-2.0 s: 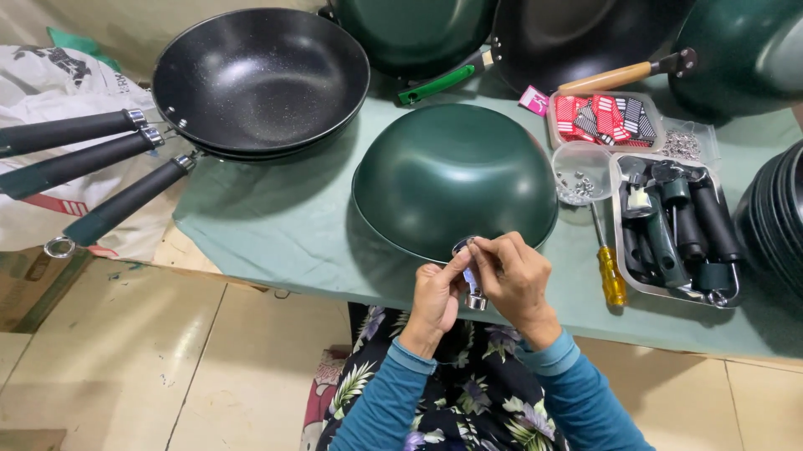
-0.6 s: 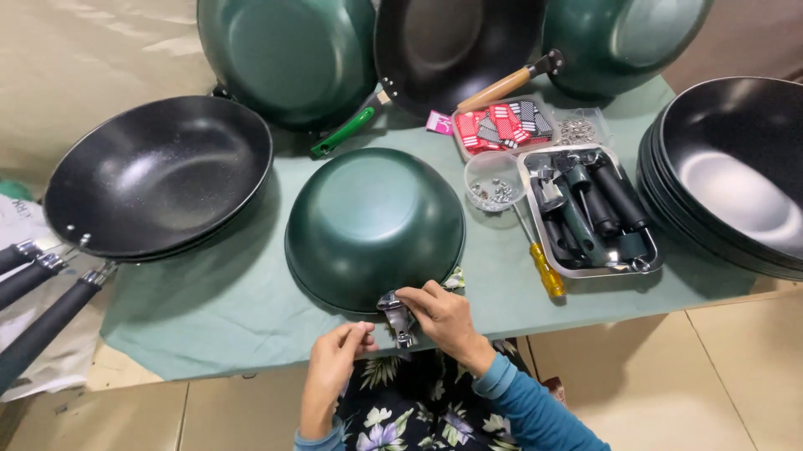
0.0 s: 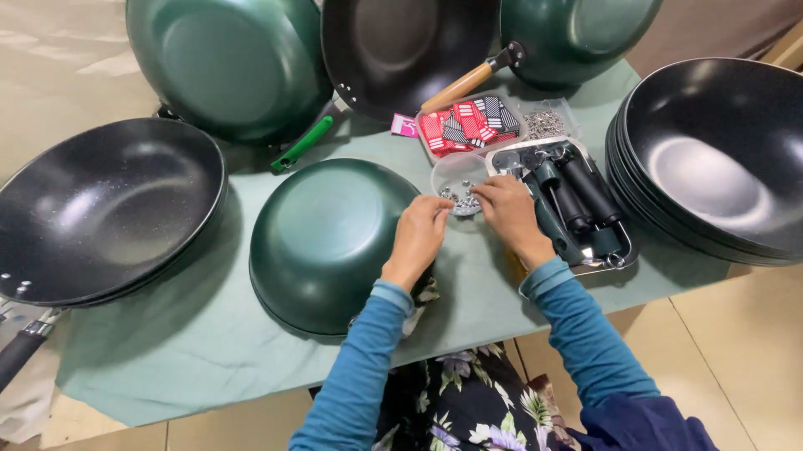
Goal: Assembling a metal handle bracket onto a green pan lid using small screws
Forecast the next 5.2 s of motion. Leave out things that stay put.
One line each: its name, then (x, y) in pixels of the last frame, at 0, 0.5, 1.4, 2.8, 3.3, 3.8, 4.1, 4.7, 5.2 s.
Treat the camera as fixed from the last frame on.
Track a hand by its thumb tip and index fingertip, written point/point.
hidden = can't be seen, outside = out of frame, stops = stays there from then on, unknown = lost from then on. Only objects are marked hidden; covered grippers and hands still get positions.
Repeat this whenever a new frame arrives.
left hand: (446, 211)/(453, 206) (441, 192)/(441, 191) (445, 187)/(443, 191) (452, 175)/(452, 185) (454, 174)/(448, 180) (411, 288)/(408, 285) (392, 327)/(390, 321) (327, 336)/(332, 333) (331, 330)/(343, 327)
right hand: (474, 194)/(474, 190) (462, 203)/(466, 200) (465, 187)/(467, 189) (482, 179)/(481, 178) (491, 196)/(491, 195) (420, 281)/(410, 271) (401, 314)/(391, 303) (407, 339)/(392, 300) (405, 331)/(397, 299)

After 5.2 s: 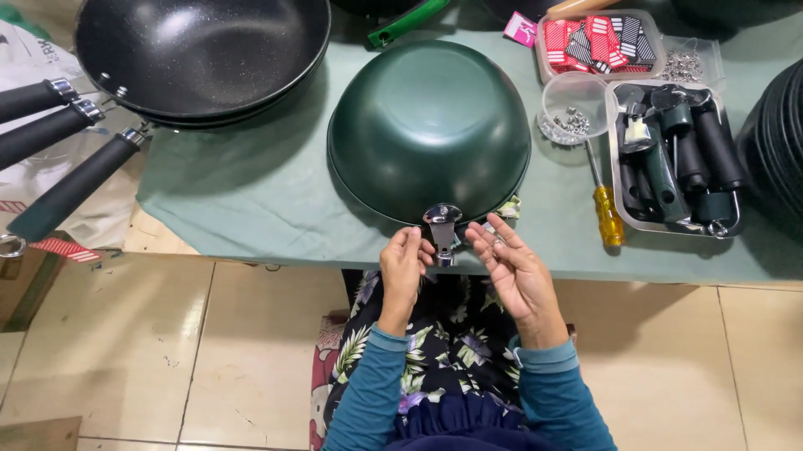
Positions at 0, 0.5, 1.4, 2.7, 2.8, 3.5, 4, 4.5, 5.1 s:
green pan body: (429, 133) (430, 148) (439, 171) stops
metal handle bracket: (443, 232) (453, 250) (459, 280) stops
small metal nut: (497, 248) (505, 265) hidden hidden hidden hidden hidden hidden hidden
left hand: (415, 230)/(425, 232) (423, 236)/(426, 231) (447, 259)/(454, 249) (448, 254)/(454, 245) (446, 255)/(452, 246) (446, 254)/(453, 250) (447, 253)/(456, 254) (448, 252)/(459, 258) (449, 252)/(460, 259)
right hand: (494, 251)/(490, 218) (510, 245)/(504, 233) (471, 251)/(474, 244) (472, 246)/(465, 237) (469, 239)/(461, 228) (487, 231)/(472, 242) (506, 228)/(496, 232) (550, 253)/(563, 224) (554, 259)/(549, 245)

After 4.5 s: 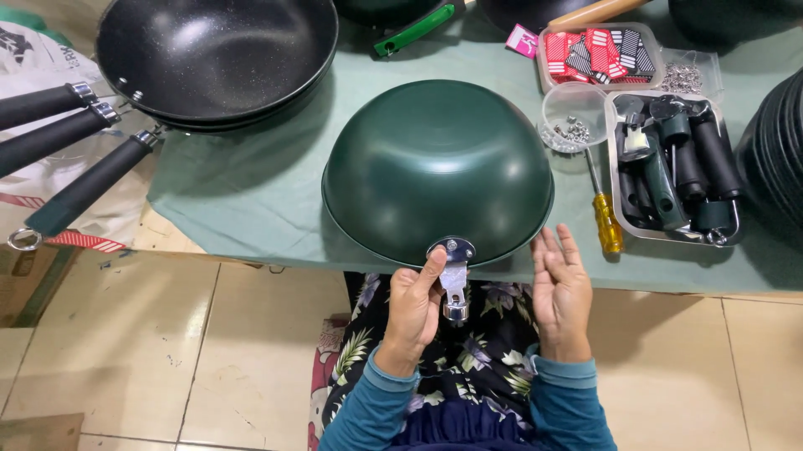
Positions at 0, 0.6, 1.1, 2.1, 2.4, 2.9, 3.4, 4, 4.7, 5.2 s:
small metal nut: hidden hidden (506, 263) (464, 251) (464, 249) (461, 248) (458, 248) (466, 257) (460, 247) (459, 249)
right hand: (548, 256)/(561, 228) (550, 261)/(545, 248) (508, 268)/(509, 252) (464, 255)/(476, 244) (468, 255)/(473, 243) (463, 252)/(472, 244) (460, 250)/(469, 247) (473, 253)/(475, 247) (463, 254)/(462, 253) (460, 252)/(470, 245)

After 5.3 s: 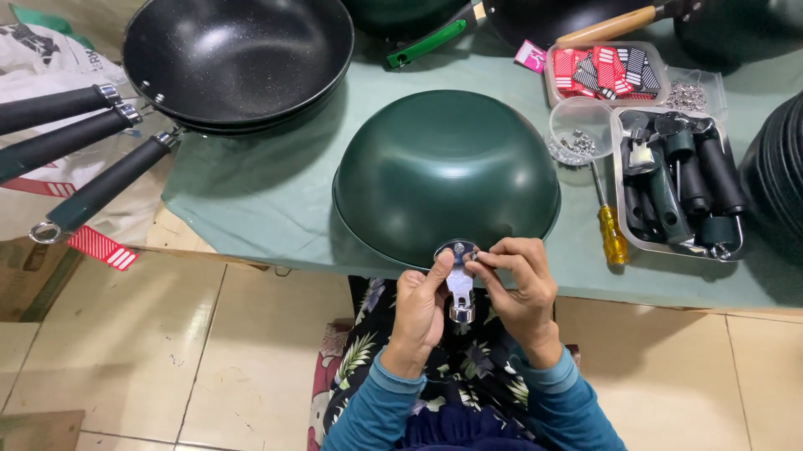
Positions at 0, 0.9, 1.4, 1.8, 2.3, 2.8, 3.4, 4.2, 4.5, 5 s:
green pan body: (447, 182) (446, 182) (446, 181) (446, 180) (447, 179) (447, 180) (450, 178) (451, 162) stops
metal handle bracket: (460, 282) (460, 282) (458, 281) (459, 281) (460, 279) (462, 278) (465, 276) (465, 257) (472, 258) (470, 249)
left hand: (454, 251)/(462, 263) (453, 252)/(461, 269) (454, 250)/(462, 266) (455, 245)/(462, 264) (455, 248)/(463, 258) (455, 251)/(464, 261) (459, 250)/(467, 262) (462, 235)/(463, 248) (467, 239)/(464, 263) (472, 242)/(475, 249)
right hand: (469, 257)/(483, 251) (474, 262)/(481, 250) (470, 260)/(486, 252) (473, 259)/(483, 253) (485, 275)/(484, 265) (487, 279)/(487, 251) (488, 274)/(487, 250) (485, 247)/(486, 234) (500, 242)/(496, 233) (513, 240)/(499, 226)

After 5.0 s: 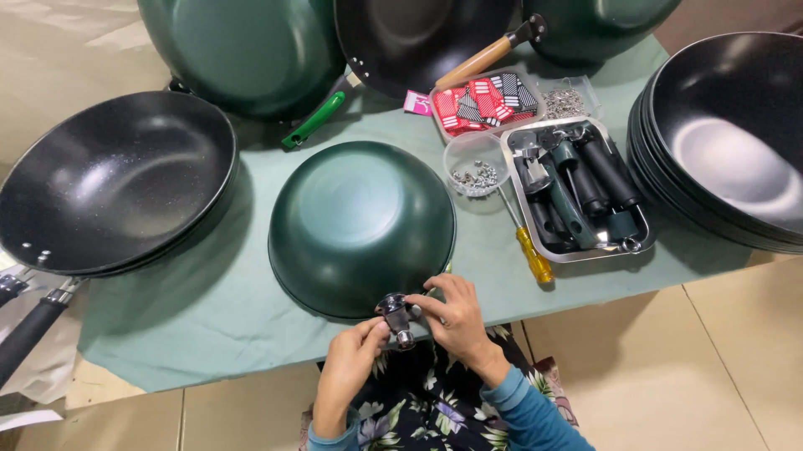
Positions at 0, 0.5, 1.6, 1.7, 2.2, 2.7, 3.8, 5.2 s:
green pan body: (363, 231) (363, 231) (363, 231) (363, 231) (363, 231) (363, 231) (363, 231) (347, 263)
metal handle bracket: (397, 319) (400, 328) (400, 328) (400, 328) (400, 328) (400, 328) (400, 328) (384, 371)
small metal nut: hidden hidden hidden hidden hidden hidden (397, 300) (391, 346)
small metal nut: hidden hidden hidden hidden hidden (412, 296) (444, 330) hidden
left hand: (384, 324)/(394, 324) (462, 200)/(461, 200) (456, 164)/(453, 165) (456, 164)/(454, 165) (465, 172)/(461, 168) (399, 304)/(399, 291) (347, 322)/(358, 327) (354, 366)/(331, 347)
right hand: (428, 305)/(409, 297) (487, 182)/(487, 178) (478, 173)/(481, 173) (478, 173)/(480, 173) (477, 164)/(478, 158) (420, 277)/(408, 273) (442, 320)/(439, 310) (387, 341)/(373, 351)

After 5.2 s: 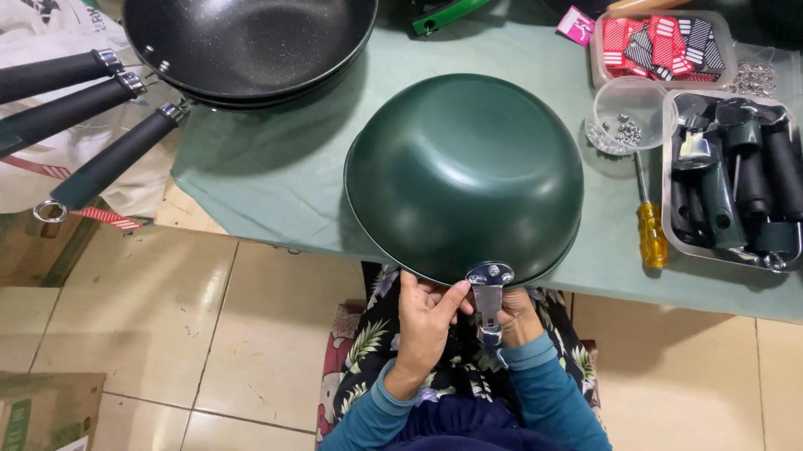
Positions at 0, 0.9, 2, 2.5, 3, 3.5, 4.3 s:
metal handle bracket: (488, 298) (491, 298) (489, 299) (490, 300) (489, 299) (489, 298) (499, 282)
small metal nut: (507, 277) (509, 276) (506, 277) (507, 277) (506, 276) (506, 276) (515, 259)
left hand: (466, 283)/(441, 257) (468, 284)/(443, 258) (466, 282)/(441, 259) (471, 287)/(440, 253) (471, 285)/(439, 254) (471, 286)/(439, 253) (479, 268)/(451, 253)
right hand: (482, 272)/(462, 276) (500, 298)/(489, 286) (557, 300)/(545, 276) (547, 308)/(543, 276) (564, 301)/(548, 278) (556, 320)/(554, 273) (560, 307)/(552, 278)

